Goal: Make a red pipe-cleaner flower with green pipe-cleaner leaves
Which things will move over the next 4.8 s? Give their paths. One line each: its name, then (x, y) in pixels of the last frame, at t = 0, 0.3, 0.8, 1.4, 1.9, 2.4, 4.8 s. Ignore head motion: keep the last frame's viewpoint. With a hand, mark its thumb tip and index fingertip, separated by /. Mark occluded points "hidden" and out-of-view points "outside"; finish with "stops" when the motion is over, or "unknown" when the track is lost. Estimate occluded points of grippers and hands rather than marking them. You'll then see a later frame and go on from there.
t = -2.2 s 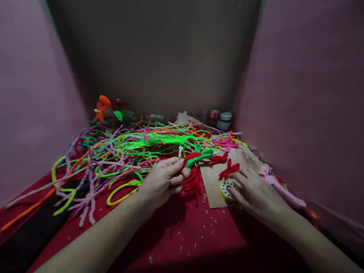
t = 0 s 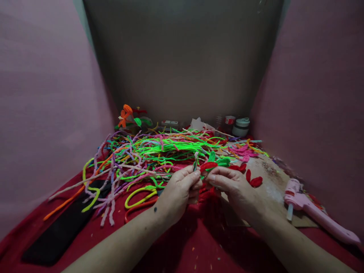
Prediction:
wire flower stem with white stamens: (196, 163) (195, 164) (192, 162) (196, 164) (204, 167) (190, 160) (175, 157)
pink hot glue gun: (304, 203) (304, 203) (304, 203) (304, 203) (300, 198) (312, 191) hidden
red pipe-cleaner petal: (208, 166) (207, 169) (204, 167) (206, 165) (216, 166) (210, 161) (191, 152)
left hand: (203, 173)/(197, 181) (204, 174)/(198, 179) (202, 169)/(195, 176) (203, 172)/(205, 176) (213, 179)/(208, 183) (205, 173)/(198, 170) (189, 159)/(185, 161)
right hand: (209, 177)/(208, 180) (227, 188)/(228, 194) (245, 202)/(234, 197) (253, 205)/(246, 199) (306, 208)/(300, 189) (305, 205)/(288, 183) unknown

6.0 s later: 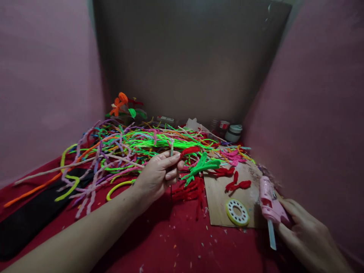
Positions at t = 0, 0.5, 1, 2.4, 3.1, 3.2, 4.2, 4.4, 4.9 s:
wire flower stem with white stamens: (172, 151) (181, 156) (190, 163) (188, 186) hidden hidden (203, 184) (206, 186) (197, 173)
pink hot glue gun: (270, 203) (274, 202) (279, 209) stops
red pipe-cleaner petal: (191, 151) (197, 156) (210, 170) (211, 172) (211, 174) (210, 175) (216, 175) (212, 174) (207, 159)
left hand: (182, 156)/(179, 159) (189, 163)/(186, 166) (197, 172)/(197, 177) (199, 179)/(203, 186) (198, 177)/(206, 190) (198, 177)/(203, 191) (204, 190)/(207, 190) (204, 192)/(207, 193) (198, 177)/(202, 178)
right hand: (269, 213)/(268, 202) (281, 207)/(274, 197) (208, 174)/(209, 163) (210, 174)/(211, 170) (210, 177)/(210, 173) (210, 178)/(210, 174) (224, 174)/(219, 158) (220, 172)/(218, 163) (247, 170)/(244, 169)

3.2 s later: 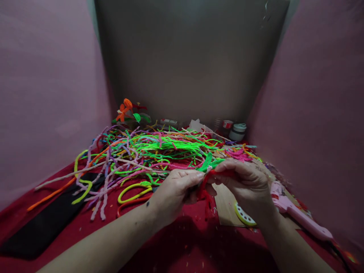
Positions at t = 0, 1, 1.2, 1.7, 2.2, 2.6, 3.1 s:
wire flower stem with white stamens: hidden (210, 183) (213, 185) (204, 173) (195, 167) (199, 169) (206, 180)
red pipe-cleaner petal: (217, 174) (223, 174) (219, 173) (213, 158) (205, 152) (210, 156) (220, 167)
red pipe-cleaner petal: (251, 184) (251, 184) (251, 184) (251, 184) (249, 184) (236, 176) (214, 183)
left hand: (205, 176)/(211, 190) (212, 189)/(214, 189) (212, 191)/(215, 192) (205, 177)/(210, 178) (197, 169)/(200, 169) (202, 172)/(206, 170) (210, 182)/(216, 185)
right hand: (217, 177)/(217, 173) (231, 173)/(225, 157) (226, 171)/(224, 162) (254, 168)/(251, 167) (254, 179)/(255, 184) (250, 175)/(245, 178) (230, 188)/(218, 180)

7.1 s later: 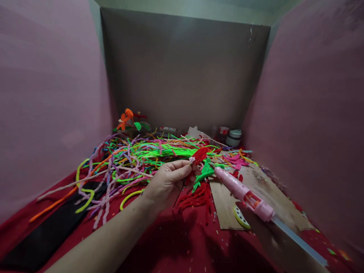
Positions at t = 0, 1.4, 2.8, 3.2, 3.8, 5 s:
wire flower stem with white stamens: (190, 165) (199, 177) (205, 180) (206, 181) (207, 186) (198, 173)
red pipe-cleaner petal: (200, 153) (210, 163) (210, 166) (211, 167) (210, 169) (202, 158)
red pipe-cleaner petal: (201, 158) (220, 171) (214, 175) (215, 177) (221, 173) (212, 163)
left hand: (193, 166)/(197, 169) (203, 178)/(208, 181) (207, 183)/(212, 185) (207, 186)/(209, 189) (211, 194)/(212, 195) (202, 177)/(200, 179)

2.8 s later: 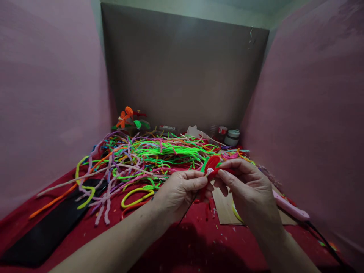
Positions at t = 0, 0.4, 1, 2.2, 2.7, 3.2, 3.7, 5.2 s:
wire flower stem with white stamens: (206, 177) (208, 177) (209, 182) (200, 170) (199, 169) (207, 181) (204, 173) (197, 169)
pink hot glue gun: (280, 201) (280, 201) (280, 201) (280, 201) (280, 201) (280, 201) (274, 193) (250, 190)
red pipe-cleaner petal: (212, 163) (212, 164) (212, 166) (204, 156) (203, 158) (215, 167) (210, 160) (200, 157)
red pipe-cleaner petal: (216, 171) (217, 173) (223, 169) (213, 161) (211, 161) (222, 173) (219, 164) (210, 160)
red pipe-cleaner petal: hidden hidden hidden (237, 171) (233, 177) (224, 178) (224, 171) (210, 163)
left hand: (209, 179)/(213, 181) (209, 182)/(210, 185) (213, 189)/(213, 190) (204, 173)/(202, 176) (205, 174)/(209, 174) (213, 183)/(217, 190) (206, 175)/(210, 181) (202, 170)/(205, 173)
right hand: (220, 172)/(222, 169) (220, 170)/(223, 167) (221, 172)/(223, 164) (237, 175)/(239, 176) (242, 178)/(242, 174) (231, 183)/(231, 175) (269, 192)/(261, 178) (245, 203)/(237, 200)

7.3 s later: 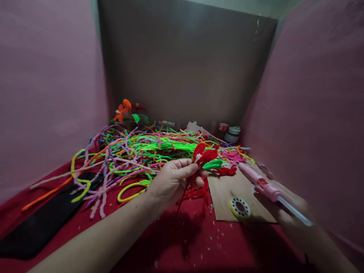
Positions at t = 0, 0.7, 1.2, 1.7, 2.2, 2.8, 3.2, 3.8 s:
wire flower stem with white stamens: (195, 164) (197, 164) (202, 171) (198, 167) stops
pink hot glue gun: hidden (264, 188) (274, 194) stops
red pipe-cleaner petal: (199, 151) (201, 152) (208, 157) (200, 153) stops
red pipe-cleaner petal: (209, 154) (211, 155) (218, 162) (209, 157) (208, 156) (204, 155) (205, 154) (202, 152)
red pipe-cleaner petal: (209, 158) (211, 159) (222, 166) (240, 165) (228, 168) (219, 166) (213, 162) (211, 160)
left hand: (199, 165)/(202, 169) (201, 167)/(204, 171) (206, 174)/(210, 181) (205, 170)/(208, 170) (205, 168)/(206, 170) (203, 170)/(206, 174) (204, 170)/(209, 176) (205, 169)/(212, 173)

